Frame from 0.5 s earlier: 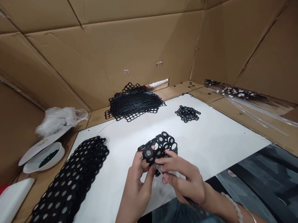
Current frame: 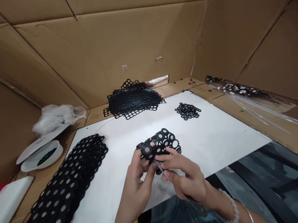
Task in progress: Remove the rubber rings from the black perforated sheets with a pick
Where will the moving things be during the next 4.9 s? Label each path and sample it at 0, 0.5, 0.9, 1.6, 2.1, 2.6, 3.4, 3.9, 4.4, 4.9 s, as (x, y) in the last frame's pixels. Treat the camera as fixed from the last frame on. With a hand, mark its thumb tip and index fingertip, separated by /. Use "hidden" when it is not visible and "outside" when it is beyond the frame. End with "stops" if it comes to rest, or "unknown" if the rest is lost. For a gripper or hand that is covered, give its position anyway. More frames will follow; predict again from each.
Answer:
black perforated rubber ring sheet: (157, 146) (158, 148) (159, 146) (163, 162) (156, 156) (161, 157) (153, 149) (163, 156) (158, 151) (161, 151)
flat metal pick: (179, 189) (177, 185) (175, 181) (201, 173) (189, 183) (188, 166) (183, 180) (198, 149) (183, 173) (180, 167)
left hand: (156, 162)/(153, 150) (157, 162)/(151, 147) (160, 160)/(152, 142) (159, 166)/(157, 148) (151, 160)/(145, 143) (158, 163)/(155, 145) (159, 159)/(145, 136) (165, 159)/(153, 141) (158, 157)/(156, 150) (164, 159)/(161, 150)
right hand: (167, 170)/(162, 174) (163, 170)/(162, 182) (160, 164)/(160, 174) (173, 160)/(167, 165) (172, 167)/(165, 169) (173, 154)/(168, 161) (167, 162)/(163, 172) (177, 148)/(176, 152) (166, 160)/(166, 169) (166, 156)/(165, 165)

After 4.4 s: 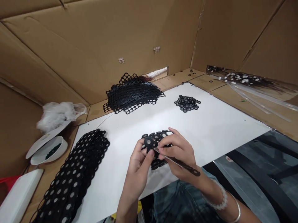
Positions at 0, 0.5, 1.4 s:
left hand: (155, 148)/(154, 141) (161, 150)/(159, 141) (154, 147)/(145, 131)

